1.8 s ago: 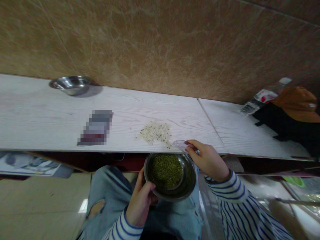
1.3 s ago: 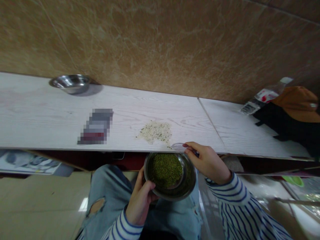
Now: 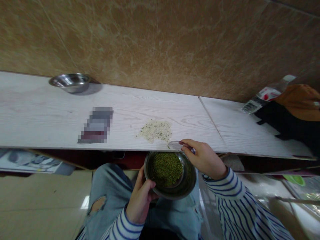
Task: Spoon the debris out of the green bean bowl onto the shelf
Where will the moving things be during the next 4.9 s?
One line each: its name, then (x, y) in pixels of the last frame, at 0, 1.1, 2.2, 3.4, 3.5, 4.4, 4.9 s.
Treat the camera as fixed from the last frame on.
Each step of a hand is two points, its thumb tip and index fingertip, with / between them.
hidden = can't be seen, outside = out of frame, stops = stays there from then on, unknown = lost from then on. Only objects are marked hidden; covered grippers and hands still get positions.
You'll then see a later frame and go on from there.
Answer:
right hand: (183, 147)/(178, 144) (185, 140)/(180, 137) (183, 143)/(178, 140) (185, 142)/(180, 139) (186, 143)/(181, 140) (185, 145)/(179, 143) (182, 145)/(177, 142)

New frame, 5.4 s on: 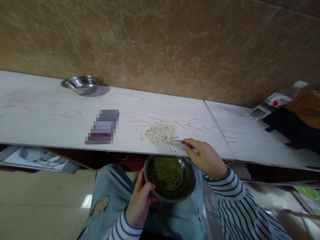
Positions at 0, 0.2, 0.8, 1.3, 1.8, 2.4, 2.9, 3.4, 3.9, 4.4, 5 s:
clear plastic spoon: (182, 144) (178, 145) (182, 143) (179, 153) (185, 142) (178, 144) (175, 134) (180, 128) (176, 136) (175, 147) (173, 151)
left hand: (155, 184)/(149, 165) (155, 184)/(149, 165) (154, 184)/(149, 165) (155, 184)/(149, 165) (150, 185)/(144, 165) (150, 182)/(144, 165) stops
right hand: (185, 146)/(180, 143) (183, 146)/(177, 143) (186, 145)/(180, 142) (182, 153)/(176, 150) (188, 145)/(184, 141) (182, 144)/(176, 142) (178, 135)/(173, 133) (183, 129)/(178, 127) (182, 137)/(176, 135) (180, 146)/(174, 144) (179, 151)/(172, 149)

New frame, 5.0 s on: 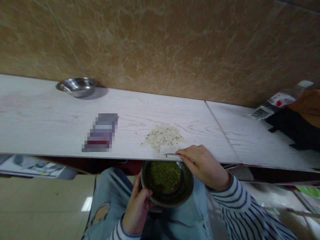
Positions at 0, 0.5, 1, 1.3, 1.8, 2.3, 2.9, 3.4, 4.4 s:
clear plastic spoon: (177, 157) (182, 143) (184, 141) (187, 134) (185, 140) (193, 150) (193, 153) (190, 153) (186, 153)
left hand: (152, 189)/(146, 169) (149, 191)/(142, 170) (149, 191)/(142, 170) (150, 191)/(143, 170) (151, 191)/(144, 170) (151, 192)/(145, 170) (154, 192)/(146, 170) (154, 192)/(147, 171) (148, 197)/(140, 174)
right hand: (182, 157)/(175, 155) (186, 146)/(181, 142) (188, 143)/(184, 140) (190, 137)/(186, 134) (189, 144)/(183, 140) (197, 152)/(192, 148) (198, 156)/(192, 152) (195, 156)/(189, 152) (191, 156)/(185, 152)

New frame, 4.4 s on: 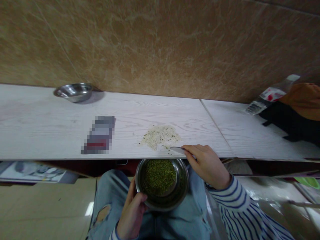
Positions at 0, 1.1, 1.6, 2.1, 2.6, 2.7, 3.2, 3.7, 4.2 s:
steel bowl of green mung beans: (162, 184) (162, 186) (161, 189) (152, 190) (148, 191) (145, 192) (158, 184) (160, 185) (158, 187)
clear plastic spoon: (182, 150) (173, 160) (186, 167) (192, 174) (190, 162) (187, 153) (182, 149) (180, 148) (170, 141)
left hand: (147, 193)/(139, 173) (144, 195)/(141, 171) (139, 195)/(139, 174) (132, 193)/(135, 172) (126, 199)/(128, 176) (122, 200)/(123, 177) (140, 191)/(135, 172) (142, 189)/(138, 172) (140, 191)/(136, 174)
right hand: (186, 153)/(181, 149) (176, 162)/(169, 159) (193, 174)/(186, 165) (196, 183)/(194, 172) (192, 169)/(191, 161) (189, 159)/(187, 152) (185, 152)/(180, 148) (184, 149)/(179, 145) (173, 143)/(170, 139)

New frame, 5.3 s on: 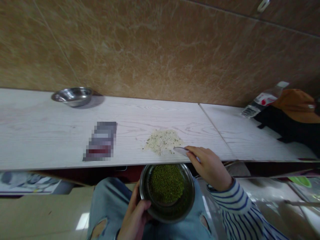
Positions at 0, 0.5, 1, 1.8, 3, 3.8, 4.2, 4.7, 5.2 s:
clear plastic spoon: (185, 151) (186, 156) (183, 159) (175, 153) (174, 145) (178, 152) (183, 151) stops
right hand: (189, 153)/(184, 149) (190, 160)/(185, 155) (188, 161)/(182, 156) (179, 156)/(174, 152) (176, 145)/(173, 143) (184, 151)/(179, 151) (190, 154)/(185, 152) (188, 153)/(183, 151) (189, 156)/(185, 153)

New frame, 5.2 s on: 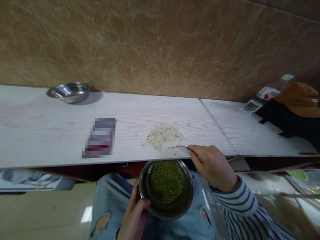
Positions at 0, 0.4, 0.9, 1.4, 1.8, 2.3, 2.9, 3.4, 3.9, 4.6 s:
clear plastic spoon: (186, 149) (184, 149) (184, 151) (183, 150) (182, 154) (181, 159) (183, 147) (184, 144) (181, 148) (176, 153)
left hand: (147, 197)/(142, 178) (148, 197)/(142, 177) (148, 196)/(142, 177) (149, 195)/(144, 177) (149, 195)/(144, 176) (152, 194)/(146, 173) (148, 194)/(143, 175) (147, 193)/(141, 174) stops
right hand: (190, 152)/(186, 148) (189, 149)/(185, 148) (189, 152)/(185, 150) (188, 151)/(184, 149) (187, 153)/(182, 152) (186, 161)/(181, 160) (187, 150)/(183, 147) (188, 146)/(184, 142) (185, 149)/(180, 146) (182, 154)/(176, 152)

